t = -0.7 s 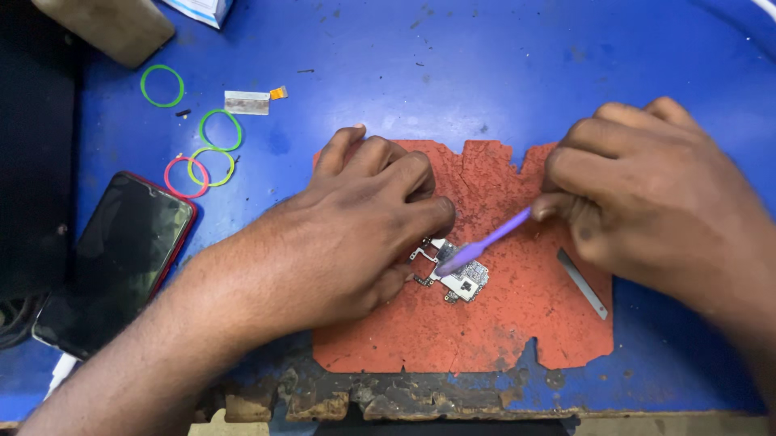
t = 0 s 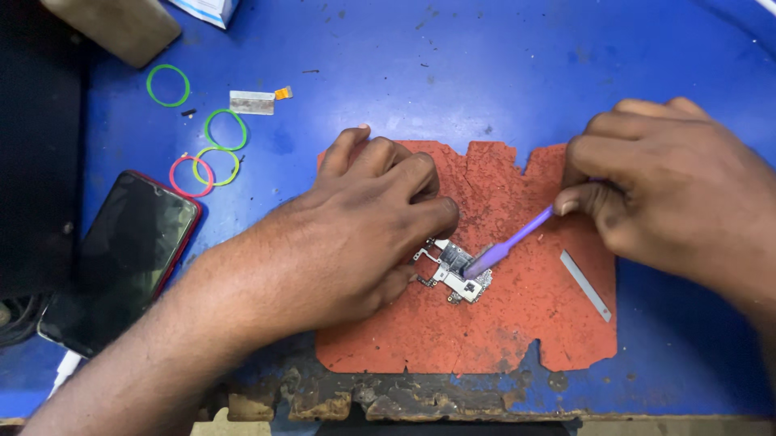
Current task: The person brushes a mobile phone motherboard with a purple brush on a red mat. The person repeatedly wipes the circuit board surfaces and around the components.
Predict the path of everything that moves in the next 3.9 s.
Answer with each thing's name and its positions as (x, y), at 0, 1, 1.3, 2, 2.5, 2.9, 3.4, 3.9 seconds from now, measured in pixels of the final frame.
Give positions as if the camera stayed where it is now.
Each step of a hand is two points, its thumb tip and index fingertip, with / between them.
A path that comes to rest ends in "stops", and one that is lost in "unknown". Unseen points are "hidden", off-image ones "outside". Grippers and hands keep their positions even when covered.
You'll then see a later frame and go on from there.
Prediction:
purple toothbrush: (508, 245) (507, 254) (483, 246) (454, 266) (475, 257) (475, 280) (480, 286) (504, 248)
right hand: (556, 205)/(575, 192) (552, 215)/(574, 197) (537, 212)/(548, 203) (533, 215)/(536, 213) (548, 212)/(544, 208) (558, 225)/(549, 223) (550, 225)/(549, 215) (570, 210)/(563, 205)

